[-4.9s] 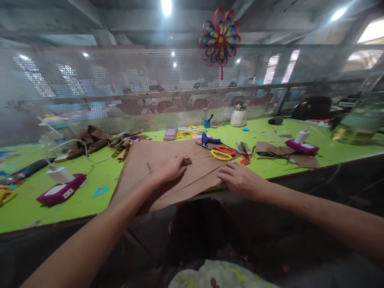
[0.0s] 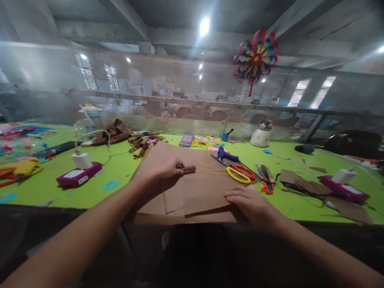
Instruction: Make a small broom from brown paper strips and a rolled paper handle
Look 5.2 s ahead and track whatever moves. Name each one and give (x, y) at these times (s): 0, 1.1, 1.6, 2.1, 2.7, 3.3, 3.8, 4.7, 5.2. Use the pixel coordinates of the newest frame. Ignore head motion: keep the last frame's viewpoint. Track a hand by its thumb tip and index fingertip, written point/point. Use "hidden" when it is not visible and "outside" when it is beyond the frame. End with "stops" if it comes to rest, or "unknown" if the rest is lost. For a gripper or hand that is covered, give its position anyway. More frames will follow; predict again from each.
rolled brown paper handle with yellow string: (188, 170) (193, 181) (191, 178) (195, 178) (193, 170) (197, 180) (192, 184) (190, 182) (189, 183)
left hand: (183, 172)/(184, 171) (189, 182)/(187, 183) (193, 178)/(190, 180) (196, 179)/(196, 179) (197, 172)/(190, 173) (197, 179)/(194, 181) (193, 184)/(191, 186) (191, 182)/(190, 186) (190, 182)/(190, 187)
right hand: (237, 202)/(226, 203) (200, 183)/(200, 181) (208, 185)/(207, 182) (219, 196)/(221, 197) (219, 198)/(219, 199) (229, 191)/(228, 196) (230, 194)/(230, 198) (240, 143)/(236, 147) (226, 157)/(228, 155)

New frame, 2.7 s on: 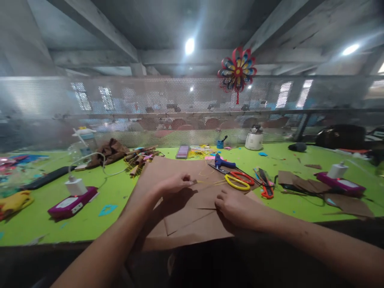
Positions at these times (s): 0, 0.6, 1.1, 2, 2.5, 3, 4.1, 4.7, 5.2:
rolled brown paper handle with yellow string: (193, 182) (198, 193) (193, 198) (191, 196) (190, 197) (190, 197) (191, 200) (192, 201) (192, 203)
blue hot glue gun: (223, 163) (223, 163) (223, 163) (223, 163) (220, 162) (221, 162) (236, 144) (210, 182) (209, 184)
left hand: (196, 185)/(190, 187) (197, 192)/(195, 195) (194, 198)/(192, 200) (192, 196)/(191, 200) (190, 197)/(191, 201) (190, 198)/(192, 201) (190, 199)/(191, 201) (190, 202)/(190, 201) (189, 204)/(189, 204)
right hand: (221, 210)/(221, 210) (231, 201)/(231, 206) (232, 204)/(233, 208) (236, 149)/(233, 154) (225, 165)/(226, 163) (225, 166)/(223, 161) (234, 150)/(235, 149) (215, 186)/(221, 197) (214, 187)/(221, 198)

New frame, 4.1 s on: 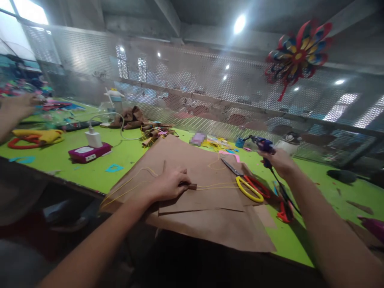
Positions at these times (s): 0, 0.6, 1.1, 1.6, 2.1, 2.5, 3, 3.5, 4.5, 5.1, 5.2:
blue hot glue gun: (263, 145) (220, 177) (218, 179) (219, 179) (217, 179) (217, 179) (220, 179) (220, 178) (219, 181) (221, 177) (220, 178)
right hand: (257, 151)/(259, 151) (224, 182)/(225, 197) (221, 184)/(225, 197) (222, 185)/(230, 195) (219, 185)/(226, 194) (220, 186)/(226, 193) (223, 185)/(229, 193) (222, 184)/(229, 193) (221, 187)/(228, 195) (225, 184)/(229, 192) (224, 184)/(229, 193)

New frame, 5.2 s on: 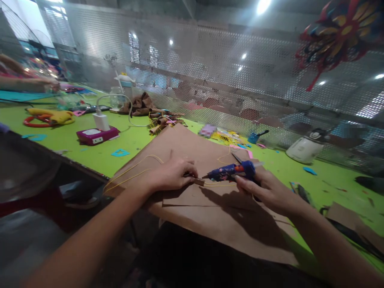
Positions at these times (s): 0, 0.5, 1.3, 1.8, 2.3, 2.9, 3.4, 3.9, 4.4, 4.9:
right hand: (236, 179)/(241, 190) (230, 180)/(238, 191) (229, 178)/(236, 190) (228, 176)/(238, 193) (228, 175)/(237, 190) (231, 178)/(238, 192) (228, 177)/(235, 192) (232, 179)/(241, 193) stops

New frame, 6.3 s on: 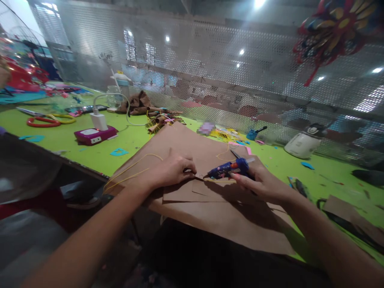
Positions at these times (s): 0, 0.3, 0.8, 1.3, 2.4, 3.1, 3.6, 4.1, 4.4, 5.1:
blue hot glue gun: (232, 169) (230, 168) (231, 168) (232, 167) (235, 164) stops
right hand: (232, 177)/(237, 183) (231, 175)/(239, 185) (232, 175)/(239, 184) (232, 175)/(240, 183) (236, 170)/(243, 183) (235, 171)/(242, 183) (235, 172)/(241, 182) (236, 171)/(241, 183) (238, 168)/(244, 184) (236, 168)/(242, 186)

